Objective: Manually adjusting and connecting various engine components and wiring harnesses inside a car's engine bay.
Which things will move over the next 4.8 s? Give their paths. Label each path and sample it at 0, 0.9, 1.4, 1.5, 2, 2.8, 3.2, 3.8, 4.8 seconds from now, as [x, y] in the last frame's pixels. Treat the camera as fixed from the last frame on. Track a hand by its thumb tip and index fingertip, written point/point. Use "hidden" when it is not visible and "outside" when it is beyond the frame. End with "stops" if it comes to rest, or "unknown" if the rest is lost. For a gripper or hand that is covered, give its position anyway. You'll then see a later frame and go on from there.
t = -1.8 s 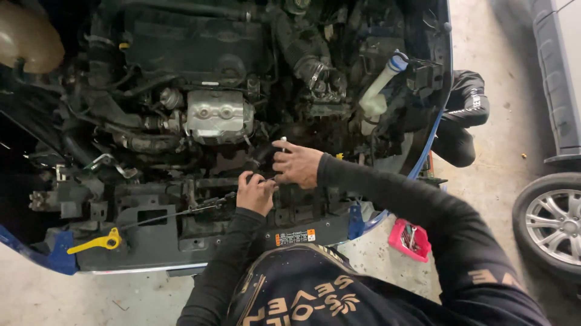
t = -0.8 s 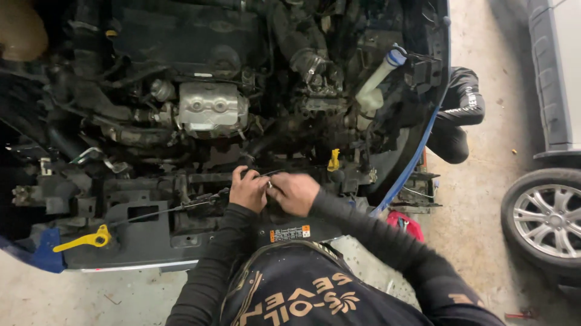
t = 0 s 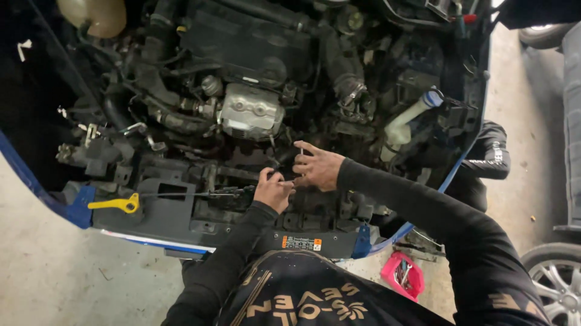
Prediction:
small silver wrench: [301, 158] [316, 167] [299, 193] [297, 192] [317, 165] [316, 166] [317, 171] [317, 156] [310, 158]
right hand: [316, 182]/[298, 185] [310, 191]/[304, 182] [294, 198]/[296, 195] [289, 197]/[294, 195] [306, 189]/[301, 180] [314, 194]/[305, 186] [304, 197]/[298, 188] [312, 181]/[305, 175] [313, 183]/[301, 180]

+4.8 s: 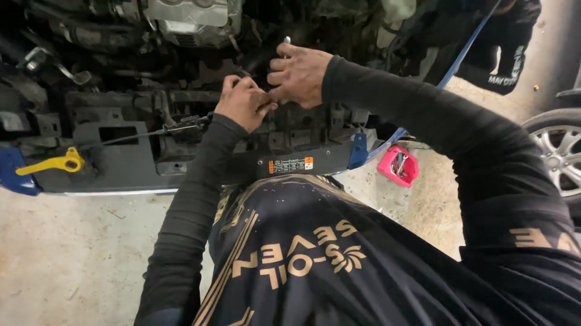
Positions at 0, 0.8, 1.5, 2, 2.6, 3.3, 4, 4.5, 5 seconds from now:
small silver wrench: [283, 62] [272, 105] [282, 58] [274, 66] [283, 68] [285, 67] [373, 95] [353, 109] [356, 119]
left hand: [271, 108]/[268, 103] [254, 111]/[267, 101] [269, 105]/[267, 99] [266, 110]/[268, 106] [267, 110]/[267, 108] [270, 111]/[271, 106] [338, 106]/[343, 98] [335, 107]/[338, 105] [332, 109]/[346, 108]
right hand: [291, 96]/[275, 94] [263, 106]/[268, 107] [288, 89]/[275, 87] [289, 95]/[276, 94] [294, 101]/[278, 96] [290, 111]/[283, 104] [357, 111]/[354, 98] [351, 121]/[354, 99] [351, 122]/[352, 104]

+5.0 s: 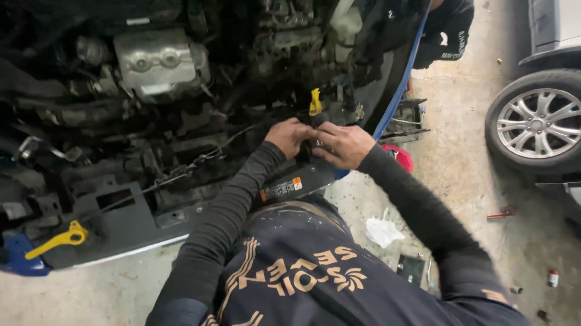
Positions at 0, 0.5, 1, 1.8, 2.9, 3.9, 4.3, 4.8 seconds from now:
small silver wrench: [321, 144] [333, 124] [330, 111] [311, 137] [317, 132] [310, 140] [313, 139] [322, 127]
right hand: [318, 148]/[315, 131] [325, 142]/[312, 129] [320, 142]/[319, 133] [319, 151]/[312, 144] [322, 138]/[318, 131] [316, 134]/[309, 139] [316, 133]/[310, 140] [321, 129]/[316, 123]

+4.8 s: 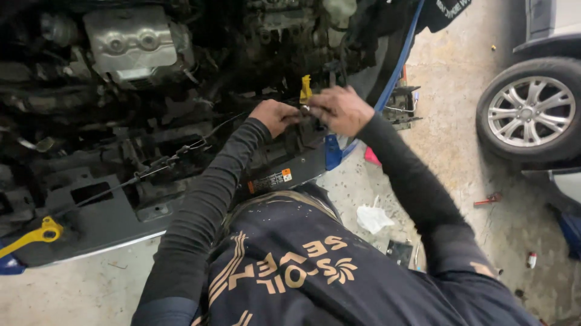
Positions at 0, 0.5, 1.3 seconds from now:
small silver wrench: [314, 109] [316, 107] [301, 109]
right hand: [313, 111]/[308, 104] [329, 122]/[313, 110] [300, 116]/[302, 112]

